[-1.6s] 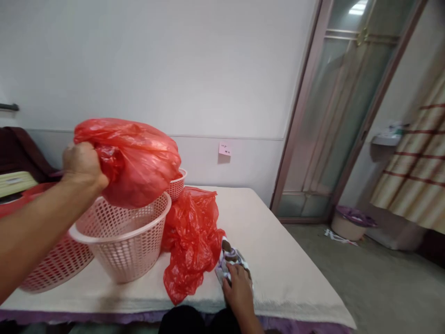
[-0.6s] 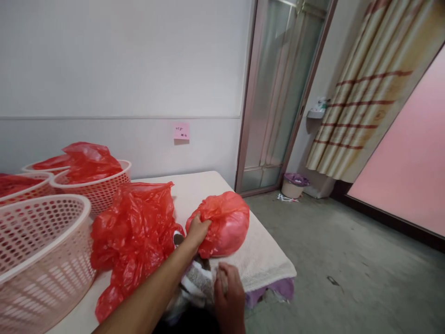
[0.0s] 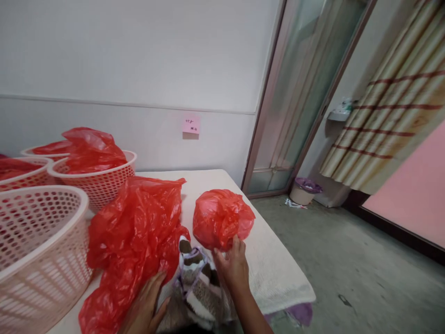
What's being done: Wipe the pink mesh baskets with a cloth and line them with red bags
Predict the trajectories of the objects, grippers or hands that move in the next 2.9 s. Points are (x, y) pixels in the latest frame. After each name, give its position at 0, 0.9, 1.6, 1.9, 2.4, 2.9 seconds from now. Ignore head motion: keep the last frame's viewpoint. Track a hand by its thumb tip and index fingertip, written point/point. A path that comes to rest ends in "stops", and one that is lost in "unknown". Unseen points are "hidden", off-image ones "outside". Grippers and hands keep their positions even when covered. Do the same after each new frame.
filled red plastic bag: (222, 219) (202, 179) stops
brown and white striped cloth: (199, 283) (199, 283) (199, 283) (199, 287) (196, 296) (169, 305)
left hand: (166, 298)/(167, 276) (166, 291)/(169, 279) (164, 289)/(165, 269) (164, 291)/(164, 268) (164, 333)/(172, 311) outside/(153, 316)
right hand: (219, 249)/(232, 235) (198, 198)/(200, 197) (204, 235)/(202, 235) (203, 250)/(202, 247) (208, 276)/(209, 268) (187, 290)/(191, 263)

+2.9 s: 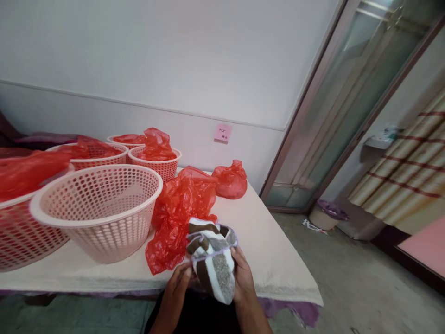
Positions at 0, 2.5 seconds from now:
brown and white striped cloth: (212, 258) (209, 287)
left hand: (190, 271)/(195, 265) (197, 300)/(205, 298)
right hand: (229, 249)/(228, 236) (220, 287)/(213, 273)

